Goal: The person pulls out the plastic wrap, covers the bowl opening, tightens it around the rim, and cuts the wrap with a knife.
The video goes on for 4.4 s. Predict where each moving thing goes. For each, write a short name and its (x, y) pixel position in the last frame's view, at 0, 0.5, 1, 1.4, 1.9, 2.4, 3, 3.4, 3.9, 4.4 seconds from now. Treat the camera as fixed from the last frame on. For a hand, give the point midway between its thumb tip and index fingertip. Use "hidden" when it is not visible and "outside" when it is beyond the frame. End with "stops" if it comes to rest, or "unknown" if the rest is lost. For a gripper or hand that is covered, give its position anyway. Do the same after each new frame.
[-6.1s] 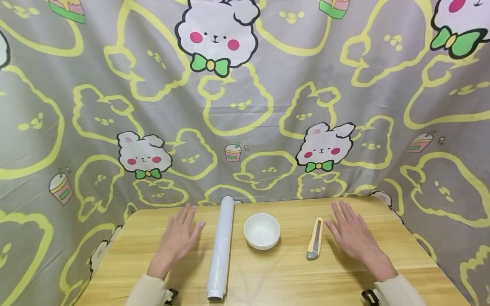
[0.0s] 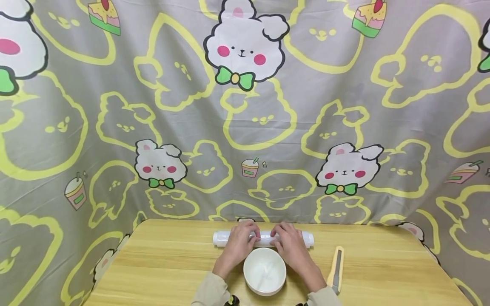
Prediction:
left hand: (260, 240) (260, 241) (258, 238) (260, 241) (259, 235) (251, 238) (246, 233) (239, 238) (234, 234) (235, 229)
right hand: (273, 242) (275, 240) (275, 240) (275, 239) (274, 239) (277, 235) (287, 239) (287, 235) (292, 235) (292, 232)

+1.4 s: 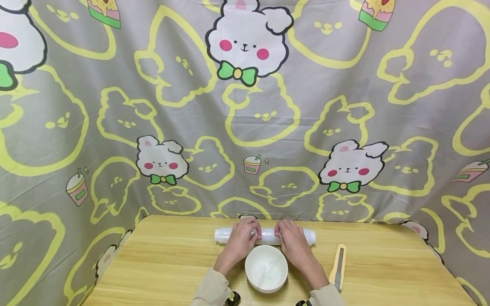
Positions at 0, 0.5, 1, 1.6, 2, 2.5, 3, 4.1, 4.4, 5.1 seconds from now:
left hand: (261, 238) (261, 233) (253, 235) (247, 230) (241, 235) (236, 231) (236, 226) (237, 214) (236, 208) (235, 192)
right hand: (277, 237) (276, 236) (279, 233) (289, 236) (289, 233) (294, 233) (294, 230) (295, 215) (296, 208) (298, 191)

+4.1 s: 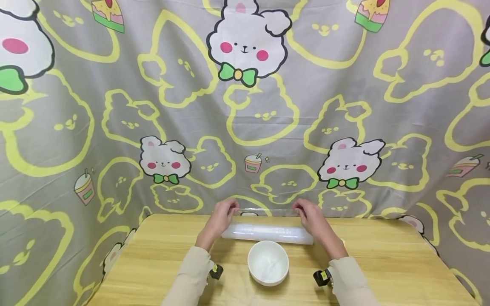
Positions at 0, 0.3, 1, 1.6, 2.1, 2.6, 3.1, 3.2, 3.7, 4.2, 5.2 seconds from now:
roll of plastic wrap: (266, 233) (267, 232) (268, 229) (268, 236) (269, 240) stops
left hand: (238, 211) (238, 205) (236, 190) (236, 183) (235, 179) (231, 191) (226, 223) (226, 231) (224, 266) (223, 294) (229, 303)
right hand: (295, 211) (296, 204) (298, 188) (299, 179) (301, 177) (305, 193) (311, 229) (311, 238) (312, 274) (316, 304) outside

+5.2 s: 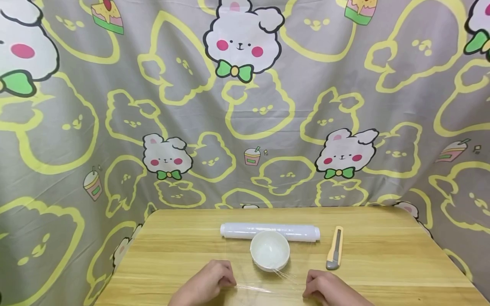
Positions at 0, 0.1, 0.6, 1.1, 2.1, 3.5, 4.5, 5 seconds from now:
left hand: (233, 288) (234, 285) (238, 278) (245, 263) (252, 251) (252, 262) (259, 259) (255, 253)
right hand: (307, 300) (306, 298) (304, 286) (297, 270) (289, 256) (302, 231) (289, 227) (291, 234)

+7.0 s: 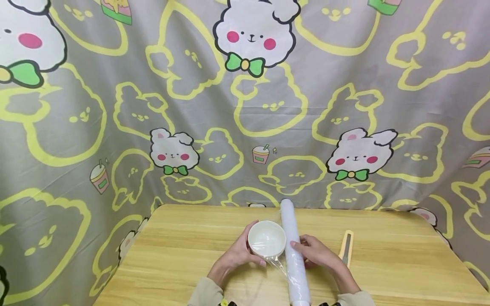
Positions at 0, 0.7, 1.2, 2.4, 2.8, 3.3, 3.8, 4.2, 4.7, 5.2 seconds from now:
roll of plastic wrap: (293, 249) (297, 248) (299, 248) (304, 246) (308, 248) (312, 249) stops
right hand: (294, 245) (297, 239) (299, 237) (307, 232) (309, 231) (314, 232) (312, 236) stops

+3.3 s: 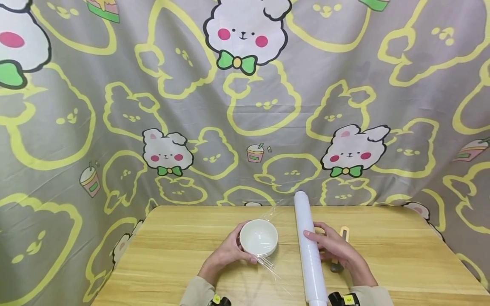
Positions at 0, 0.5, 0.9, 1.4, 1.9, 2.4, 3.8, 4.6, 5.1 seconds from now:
yellow and gray utility knife: (342, 241) (342, 241) (342, 241) (342, 241) (342, 241) (340, 248) (340, 220) (328, 225) (323, 226)
right hand: (310, 229) (308, 234) (309, 234) (308, 235) (309, 233) (343, 228) (338, 214) (328, 227) (323, 229)

